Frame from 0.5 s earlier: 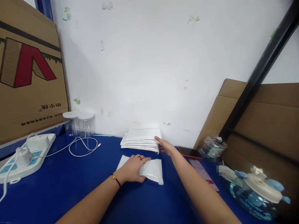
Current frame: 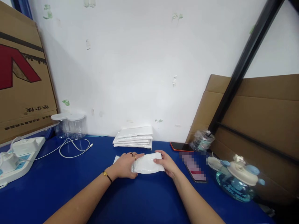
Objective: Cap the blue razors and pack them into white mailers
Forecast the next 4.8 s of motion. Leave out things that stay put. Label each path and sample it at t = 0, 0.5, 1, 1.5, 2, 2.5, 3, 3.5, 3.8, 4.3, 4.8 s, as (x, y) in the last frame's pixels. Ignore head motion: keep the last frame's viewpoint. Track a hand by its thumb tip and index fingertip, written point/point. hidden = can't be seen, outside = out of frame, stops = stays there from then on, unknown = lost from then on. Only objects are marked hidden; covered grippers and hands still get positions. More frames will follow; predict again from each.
white padded mailer: (139, 164) (144, 154) (138, 149) (133, 140) (114, 134) (96, 160) (85, 161) stops
left hand: (136, 174)/(144, 153) (135, 156)/(147, 148) (131, 150)/(142, 142) (131, 144)/(140, 136) (109, 140)/(122, 128) (103, 162)/(110, 147) (134, 157)/(133, 157) (141, 150)/(140, 150) (141, 153)/(141, 152) (140, 150)/(139, 152) (137, 150)/(136, 151)
right hand: (154, 159)/(154, 151) (163, 150)/(161, 151) (157, 155)/(154, 154) (153, 163)/(152, 155) (150, 167)/(146, 157) (162, 154)/(157, 150) (156, 157)/(153, 156) (162, 152)/(161, 152) (157, 155)/(157, 155) (161, 151)/(160, 152) (165, 152)/(164, 152)

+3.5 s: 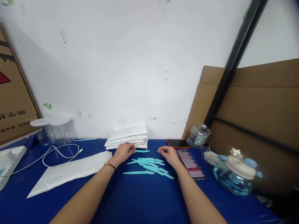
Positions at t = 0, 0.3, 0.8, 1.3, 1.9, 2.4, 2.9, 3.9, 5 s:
left hand: (135, 151)/(134, 151) (136, 155)/(135, 153) (134, 152)/(133, 154) (131, 152)/(130, 153) (141, 158)/(140, 160) (133, 153)/(134, 151) (135, 155)/(134, 157) (138, 156)/(137, 158) (135, 156)/(135, 155)
right hand: (158, 152)/(157, 151) (153, 156)/(152, 156) (156, 151)/(156, 153) (161, 151)/(160, 152) (152, 159)/(152, 159) (157, 162)/(159, 162) (155, 158)/(155, 159) (154, 159)/(155, 159) (159, 164)/(160, 162)

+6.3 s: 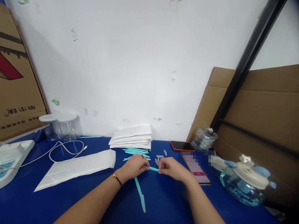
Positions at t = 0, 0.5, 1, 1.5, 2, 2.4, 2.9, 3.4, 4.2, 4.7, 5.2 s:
blue razor: (140, 193) (140, 193) (145, 166) (141, 153) (142, 157) (145, 159) (142, 156) (144, 158) (147, 179) (145, 181) (145, 181)
clear razor cap: hidden hidden (157, 168) (164, 152) (156, 157) (155, 157) (163, 149) (156, 156) (158, 183) stops
clear razor cap: hidden hidden hidden hidden hidden hidden hidden hidden hidden (160, 163) (155, 157)
left hand: (150, 169)/(149, 168) (140, 178)/(143, 170) (142, 164)/(141, 166) (138, 155)/(141, 152) (138, 157)/(141, 158) (141, 159)/(144, 161) (139, 159)/(141, 158) (140, 160)/(142, 160) (145, 177)/(146, 177) (135, 157)/(134, 160) (137, 156)/(137, 159)
right hand: (161, 173)/(161, 172) (164, 156)/(164, 158) (157, 169)/(158, 171) (165, 151)/(163, 149) (159, 156)/(157, 156) (157, 157)/(154, 157) (166, 151)/(165, 149) (159, 157)/(158, 154) (162, 163)/(163, 164) (164, 164)/(162, 165) (159, 158)/(156, 159)

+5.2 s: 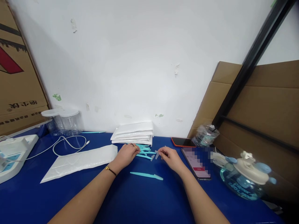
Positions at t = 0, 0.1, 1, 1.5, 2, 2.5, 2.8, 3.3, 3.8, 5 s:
blue razor: (143, 152) (143, 153) (147, 169) stops
blue razor: (141, 156) (141, 156) (142, 157) (143, 152) (146, 164) stops
blue razor: hidden hidden hidden hidden hidden (138, 152) (141, 156) (146, 159) (149, 163) (149, 163)
blue razor: hidden hidden hidden hidden hidden hidden hidden hidden (138, 151) (145, 158)
clear razor cap: (157, 152) (156, 153) (159, 171) stops
clear razor cap: hidden hidden (155, 159) (156, 150) (155, 166) stops
clear razor cap: hidden hidden hidden hidden (158, 156) (156, 157) (155, 157) (156, 162) (155, 161) hidden
clear razor cap: hidden hidden hidden hidden hidden hidden hidden hidden (160, 151) (156, 158)
left hand: (139, 151)/(139, 154) (140, 152)/(139, 155) (136, 156)/(136, 157) (140, 154)/(138, 154) (143, 162)/(141, 161) (135, 152)/(134, 151) (136, 155)/(135, 156) (139, 160)/(137, 160) (140, 156)/(139, 154) (139, 157)/(140, 158)
right hand: (160, 153)/(158, 154) (159, 154)/(157, 155) (157, 158)/(154, 157) (159, 149)/(159, 150) (159, 152)/(159, 155) (158, 157)/(159, 158) (159, 158)/(158, 158) (158, 162)/(159, 162) (161, 156)/(161, 157) (159, 160)/(158, 160)

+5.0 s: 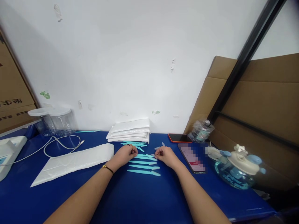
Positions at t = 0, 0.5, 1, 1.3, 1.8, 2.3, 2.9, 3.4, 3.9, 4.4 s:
blue razor: hidden hidden hidden (136, 147) (138, 153) (141, 155) (142, 155) (143, 156) (141, 158) (141, 158)
clear razor cap: hidden hidden hidden (163, 148) (154, 155) (151, 155) stops
left hand: (136, 154)/(137, 156) (140, 157)/(140, 159) (141, 158)/(141, 160) (137, 150)/(140, 148) (138, 152)/(138, 153) (140, 156)/(138, 152) (135, 154)/(133, 154) (139, 155)/(138, 155) (129, 149)/(129, 149) (137, 149)/(136, 151)
right hand: (156, 157)/(155, 157) (155, 159)/(153, 160) (152, 159)/(150, 160) (166, 147)/(163, 148) (157, 156)/(158, 156) (153, 156)/(152, 157) (154, 157)/(154, 159) (154, 155)/(154, 156) (158, 150)/(157, 151) (156, 147)/(156, 148)

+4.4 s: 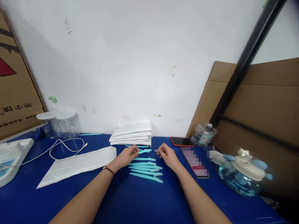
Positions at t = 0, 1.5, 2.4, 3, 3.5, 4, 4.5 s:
blue razor: (141, 151) (143, 160) stops
blue razor: hidden (139, 150) (143, 156) stops
blue razor: hidden (138, 147) (138, 147) (138, 147) (139, 153) (140, 152) (143, 153)
clear razor cap: (156, 151) (153, 160) hidden hidden hidden hidden hidden
clear razor cap: hidden (165, 152) (153, 156) (153, 158) hidden hidden hidden
clear razor cap: hidden hidden (165, 148) (165, 148) (163, 152) (165, 158) (163, 149)
right hand: (158, 150)/(158, 152) (169, 152)/(164, 150) (157, 156)/(155, 157) (165, 150)/(160, 146) (166, 151)/(163, 152) (167, 159)/(167, 158) (163, 151)/(162, 150)

